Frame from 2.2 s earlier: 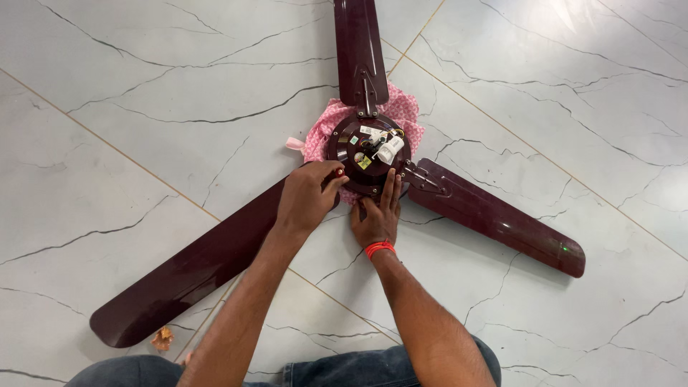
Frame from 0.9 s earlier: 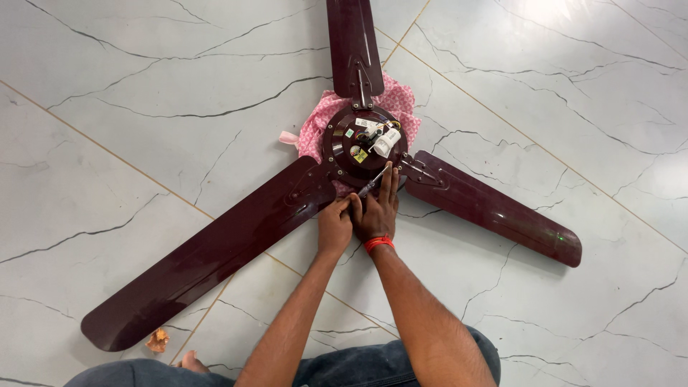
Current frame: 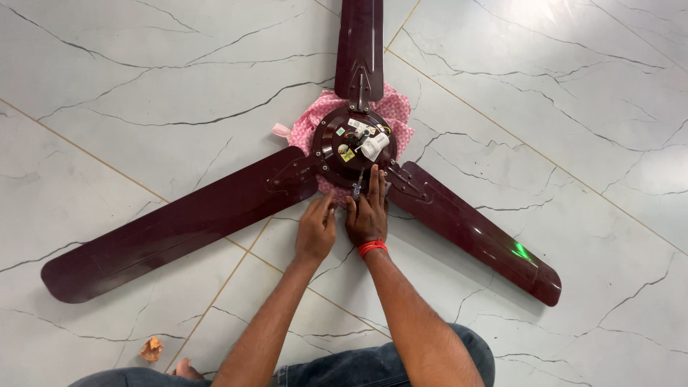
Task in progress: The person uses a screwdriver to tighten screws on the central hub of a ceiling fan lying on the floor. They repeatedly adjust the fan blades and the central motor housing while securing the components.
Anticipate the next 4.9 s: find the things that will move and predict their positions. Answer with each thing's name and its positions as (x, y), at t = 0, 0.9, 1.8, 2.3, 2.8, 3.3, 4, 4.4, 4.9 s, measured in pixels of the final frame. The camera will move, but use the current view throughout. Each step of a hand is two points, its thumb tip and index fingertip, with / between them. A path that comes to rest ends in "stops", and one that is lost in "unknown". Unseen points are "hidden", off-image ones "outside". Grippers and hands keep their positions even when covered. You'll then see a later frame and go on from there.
screwdriver with clear handle and red cap: (357, 188) (358, 192) (395, 172) (410, 178) (412, 175) (409, 173) (404, 173) stops
left hand: (331, 211)/(332, 192) (353, 196)/(355, 167) (365, 198)/(354, 164) stops
right hand: (351, 197)/(355, 192) (353, 195)/(362, 179) (389, 179)/(395, 171) (410, 177)/(415, 175) (410, 177)/(420, 166) (405, 175)/(422, 160) (392, 168)/(415, 164) (395, 169)/(411, 150) (397, 175)/(401, 162)

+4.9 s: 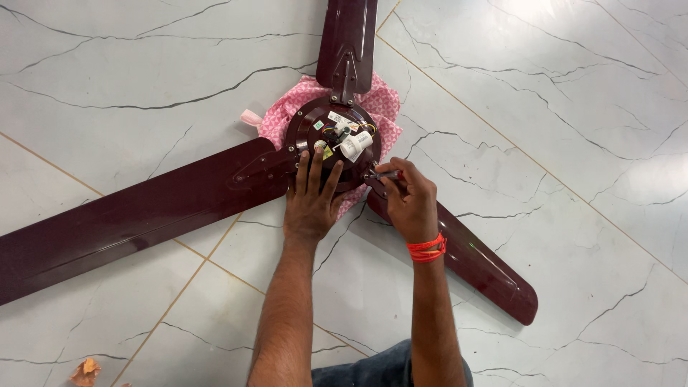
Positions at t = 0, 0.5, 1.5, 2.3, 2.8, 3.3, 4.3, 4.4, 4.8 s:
screwdriver with clear handle and red cap: (387, 174) (394, 176) (388, 178) (390, 176) (385, 176) (391, 175) (429, 172) (421, 170) (408, 171)
right hand: (384, 177)/(390, 163) (394, 171)/(404, 171) (388, 174)/(391, 174) (389, 168)/(401, 160) (386, 172)/(389, 171) (389, 167)/(418, 148) (417, 165)/(434, 165) (412, 166)/(427, 164) (398, 169)/(417, 159)

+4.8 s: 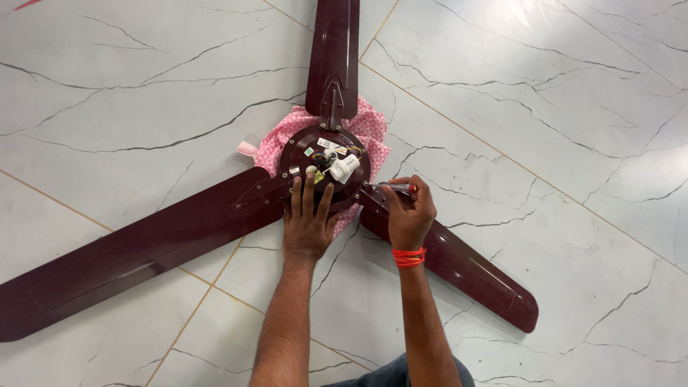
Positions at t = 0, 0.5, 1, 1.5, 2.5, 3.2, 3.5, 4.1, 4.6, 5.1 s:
screwdriver with clear handle and red cap: (394, 188) (389, 188) (379, 185) (371, 182) (373, 182) (363, 181) (373, 180) (384, 136) (369, 131) (359, 118)
right hand: (384, 187)/(402, 176) (393, 180)/(392, 189) (382, 180)/(405, 197) (382, 187)/(395, 187) (379, 187)/(392, 183) (375, 181)/(381, 181) (380, 181)/(387, 185) (393, 141)/(397, 148) (377, 133)/(394, 144) (366, 121)/(379, 135)

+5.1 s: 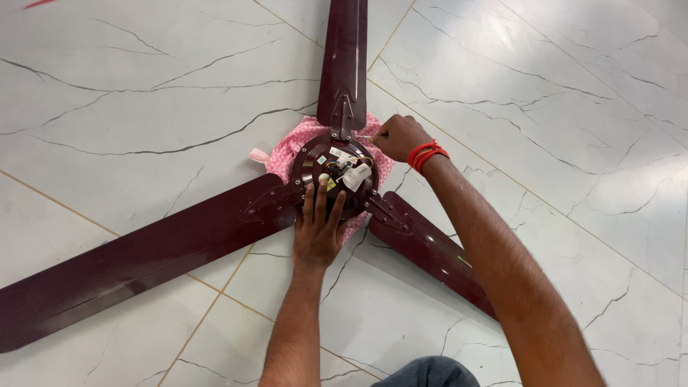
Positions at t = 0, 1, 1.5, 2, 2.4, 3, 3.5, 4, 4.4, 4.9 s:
screwdriver with clear handle and red cap: (369, 137) (361, 135) (346, 127) (359, 134) (347, 125) (352, 126) (355, 132) (367, 141) (386, 132) (377, 243)
right hand: (375, 140)/(387, 153) (364, 136)/(380, 139) (361, 122)/(365, 124) (365, 133)/(375, 139) (364, 131)/(368, 132) (368, 132)/(371, 128) (370, 134)/(373, 136) (369, 140)/(376, 147) (387, 137)/(394, 139) (368, 255)/(379, 236)

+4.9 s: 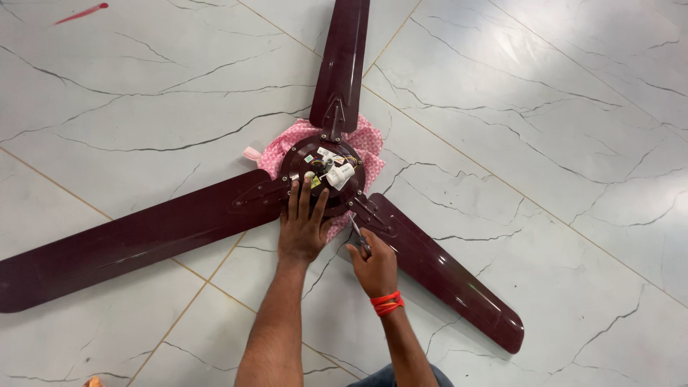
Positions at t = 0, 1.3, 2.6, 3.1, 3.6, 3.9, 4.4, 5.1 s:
screwdriver with clear handle and red cap: (359, 236) (341, 250) (335, 188) (365, 192) (347, 191) stops
maroon three-blade ceiling fan: (323, 175) (324, 185) (302, 162) (294, 166) (296, 167) (296, 166) (297, 167) (306, 170)
left hand: (332, 221)/(325, 188) (336, 232)/(329, 194) (235, 216)/(237, 163) (245, 224)/(248, 176) (268, 235)/(275, 188) (257, 226)/(262, 179) (262, 224)/(263, 173) (319, 213)/(288, 139)
right hand: (348, 248)/(361, 229) (340, 256)/(342, 247) (330, 191)/(334, 190) (362, 192)/(382, 183) (347, 193)/(366, 174) (344, 194)/(361, 173) (344, 193)/(361, 172) (339, 192)/(355, 184)

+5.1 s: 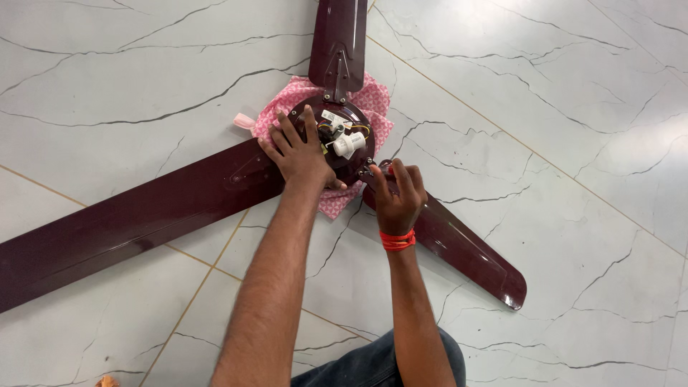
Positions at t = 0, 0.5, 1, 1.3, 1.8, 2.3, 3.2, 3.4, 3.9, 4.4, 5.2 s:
screwdriver with clear handle and red cap: (382, 170) (380, 167) (385, 163) (390, 167) (387, 168) (372, 167) (379, 161) (377, 165) (406, 156) (397, 155) (393, 152)
right hand: (373, 168)/(391, 159) (381, 170)/(388, 152) (375, 167)/(387, 153) (377, 165)/(397, 160) (386, 173)/(398, 141) (376, 162)/(378, 148) (374, 162)/(387, 147) (370, 162)/(387, 154) (402, 152)/(417, 139) (391, 153)/(407, 137) (382, 151)/(399, 143)

